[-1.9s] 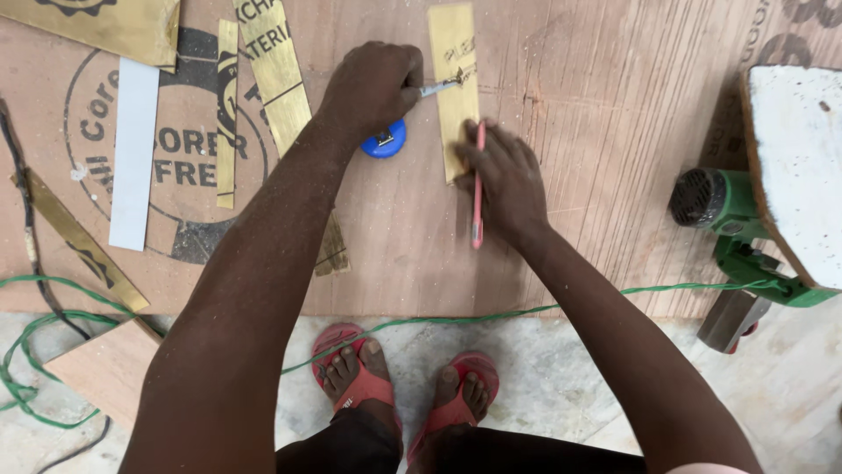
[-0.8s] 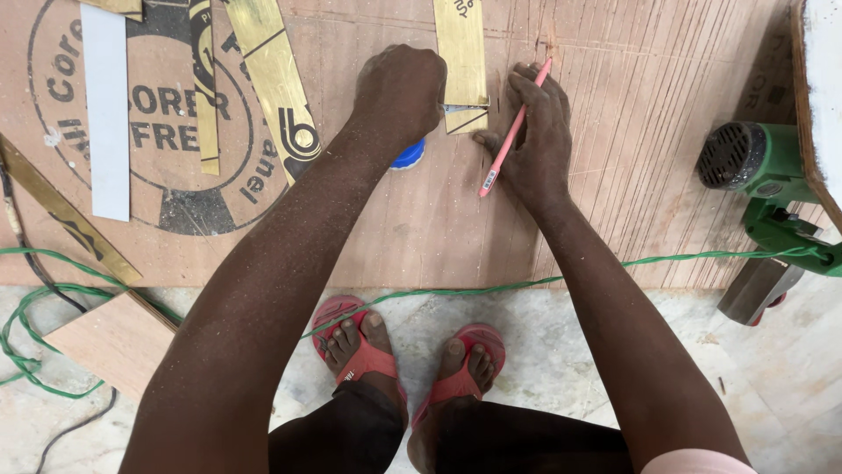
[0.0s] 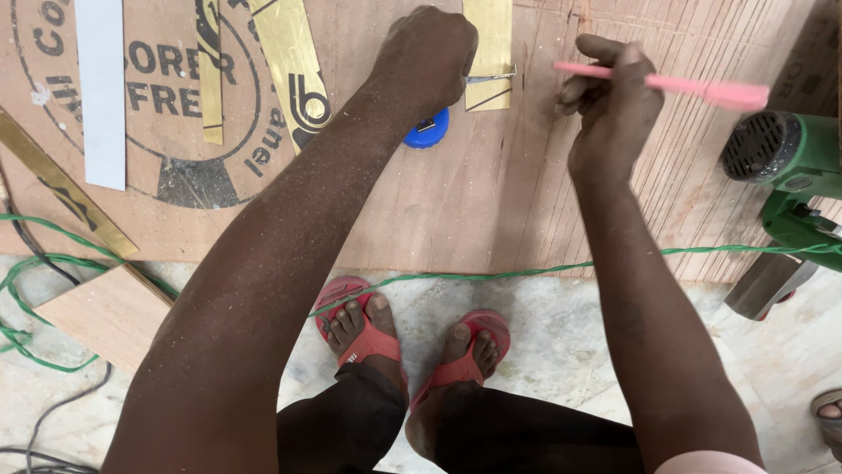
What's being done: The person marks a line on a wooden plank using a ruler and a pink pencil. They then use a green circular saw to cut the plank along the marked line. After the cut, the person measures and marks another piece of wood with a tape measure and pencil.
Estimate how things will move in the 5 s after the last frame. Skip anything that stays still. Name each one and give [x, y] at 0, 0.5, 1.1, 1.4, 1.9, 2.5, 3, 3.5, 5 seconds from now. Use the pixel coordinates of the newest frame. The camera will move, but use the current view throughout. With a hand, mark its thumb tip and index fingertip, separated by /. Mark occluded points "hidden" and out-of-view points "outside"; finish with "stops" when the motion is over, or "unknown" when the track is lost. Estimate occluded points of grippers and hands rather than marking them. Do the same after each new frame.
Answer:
pink pen: [662, 83] [574, 102] [569, 103] [569, 104] [567, 104] [497, 121] [605, 82] [523, 115] [522, 70]
blue tape measure: [426, 128] [429, 132] [429, 135] [429, 134] [429, 134] [407, 98] [385, 93] [414, 138] hidden
short wide gold strip: [489, 47] [489, 47] [489, 47] [489, 47] [489, 47] outside [449, 63] [481, 79] [492, 65]
left hand: [448, 70]/[453, 71] [453, 75]/[456, 69] [454, 76]/[456, 65] [455, 77]/[456, 67] [453, 73]/[456, 67] [441, 49]/[436, 40] [420, 42]/[411, 36] [445, 99]/[440, 88] unknown
right hand: [617, 58]/[584, 54] [510, 88]/[516, 87] [505, 87]/[508, 89] [506, 88]/[510, 90] [508, 88]/[513, 91] [467, 111]/[512, 66] [608, 21]/[627, 17] [526, 60]/[535, 46] [516, 48]/[544, 12]

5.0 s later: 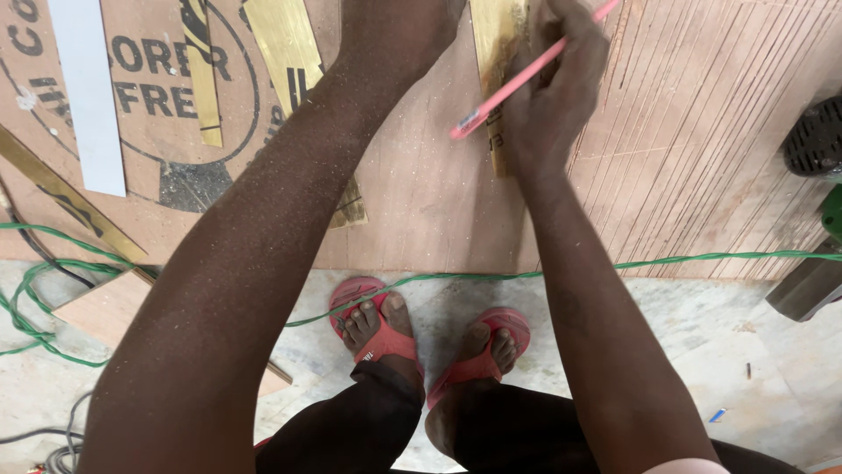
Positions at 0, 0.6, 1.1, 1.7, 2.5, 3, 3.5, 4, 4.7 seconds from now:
pink pen: [533, 70] [513, 53] [512, 56] [694, 51] [606, 43] [609, 41] [599, 42] [571, 28] [567, 27]
right hand: [527, 44]/[559, 5] outside outside outside [533, 7]/[544, 9] [544, 7]/[549, 6] [532, 12]/[538, 11] [500, 6]/[509, 7] [497, 5]/[504, 7]

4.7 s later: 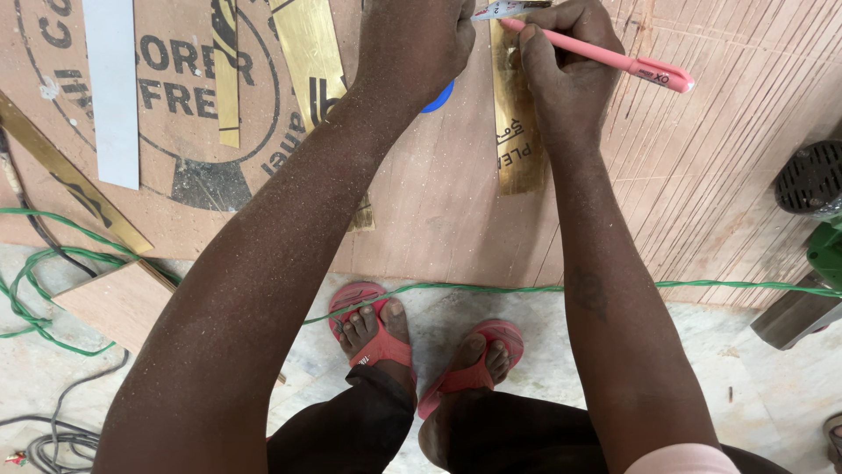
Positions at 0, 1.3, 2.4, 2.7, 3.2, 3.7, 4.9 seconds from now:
pink pen: [597, 54] [593, 52] [597, 57] [712, 68] [545, 173] [628, 100] [616, 98]
blue tape measure: [438, 97] [436, 93] [437, 99] [438, 92] [426, 75] [458, 126] [459, 123]
short wide gold strip: [517, 83] [517, 83] [517, 83] [517, 83] [549, 84] [550, 56] [550, 56]
left hand: [465, 24]/[455, 26] [465, 12]/[458, 12] [462, 21]/[453, 26] [467, 12]/[458, 7] [459, 8]/outside [492, 62]/[479, 64] [490, 53]/[479, 57]
right hand: [530, 28]/[538, 30] [528, 23]/[528, 27] [533, 31]/[536, 33] [639, 14]/[605, 23] [516, 170]/[536, 130] [593, 72]/[641, 40] [593, 72]/[629, 50]

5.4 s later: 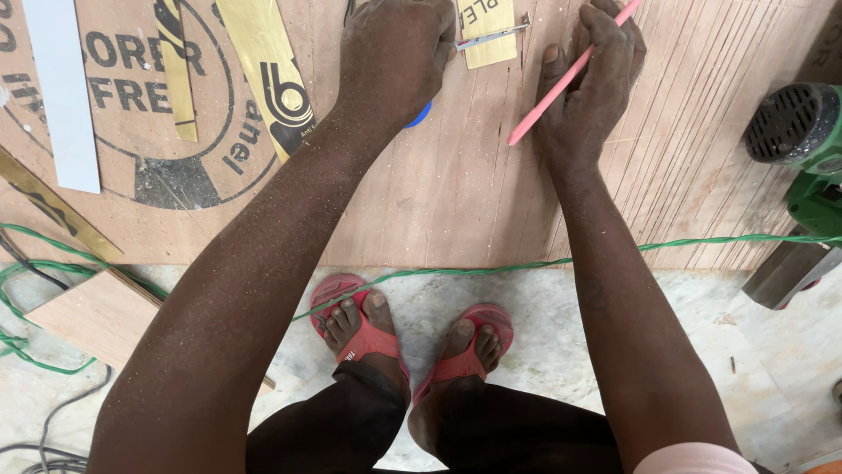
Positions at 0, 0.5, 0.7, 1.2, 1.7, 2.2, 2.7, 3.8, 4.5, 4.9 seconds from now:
pink pen: [572, 72] [571, 73] [571, 72] [571, 72] [640, 75] [584, 56] [563, 61] [563, 62] [606, 44] [500, 135]
blue tape measure: [420, 115] [416, 112] [418, 111] [416, 110] [413, 109] [411, 107] [412, 108] [411, 107] [410, 103] [264, 193]
left hand: [452, 39]/[439, 41] [450, 41]/[434, 43] [447, 40]/[435, 43] [446, 41]/[435, 42] [444, 37]/[434, 37] [438, 30]/[433, 26] [438, 30]/[430, 29] [438, 30]/[430, 29] [444, 28]/[431, 30] [282, 113]/[281, 127]
right hand: [551, 46]/[585, 16] [552, 44]/[585, 15] [551, 44]/[584, 13] [551, 43]/[586, 11] [614, 23]/[605, 3] [511, 40]/[518, 47] [493, 43]/[501, 44] [495, 41]/[502, 50] [531, 30]/[533, 36] [502, 107]/[505, 81]

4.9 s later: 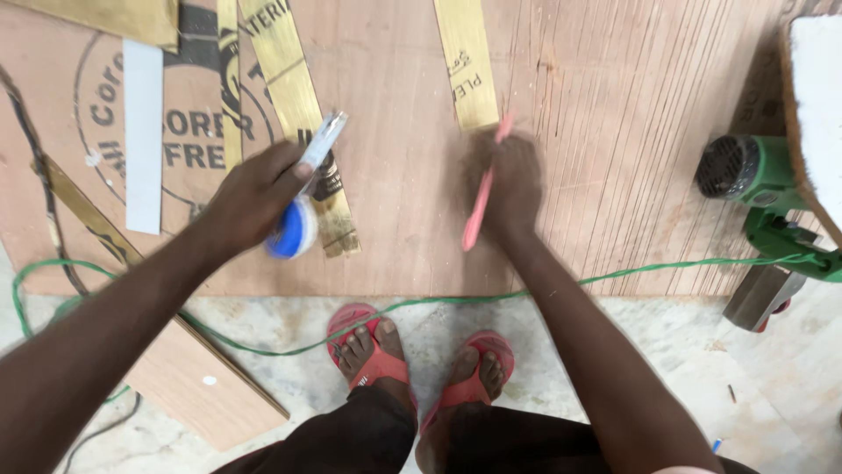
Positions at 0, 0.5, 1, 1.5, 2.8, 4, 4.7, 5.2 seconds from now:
pink pen: [487, 184] [377, 215] [500, 148] [482, 114] [525, 191] [471, 196] [472, 199] [483, 192]
blue tape measure: [291, 229] [272, 210] [266, 222] [230, 210] stops
short wide gold strip: [464, 59] [464, 59] [484, 19] [448, 24] [510, 28] stops
long gold strip with black logo: [297, 105] [352, 57] [319, 31] stops
small rectangular plywood board: [195, 375] [195, 375] [195, 375] [195, 375] [418, 54] [462, 35] [458, 33] [476, 26]
left hand: [311, 165]/[309, 176] [285, 214]/[272, 194] [286, 225]/[263, 168] [128, 199]/[49, 178] outside outside outside outside
right hand: [487, 162]/[489, 142] [357, 210]/[362, 171] [471, 140]/[505, 97] [459, 112]/[493, 78] [524, 155]/[534, 142] [429, 202]/[482, 153] [432, 200]/[488, 156] [444, 197]/[499, 148]

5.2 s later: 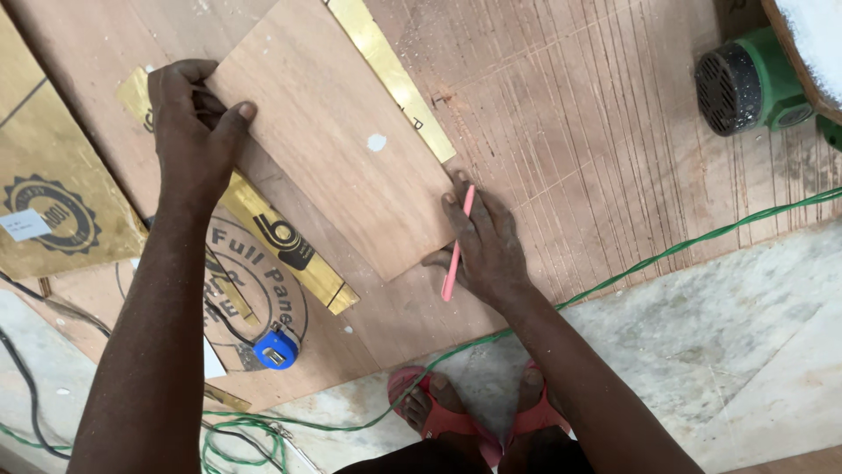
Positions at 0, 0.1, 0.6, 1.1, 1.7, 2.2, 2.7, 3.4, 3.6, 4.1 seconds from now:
left hand: [248, 109]/[214, 79] [247, 103]/[215, 74] [246, 103]/[228, 59] [251, 97]/[234, 45] [252, 95]/[235, 47] [252, 97]/[236, 47] [250, 97]/[236, 50] stops

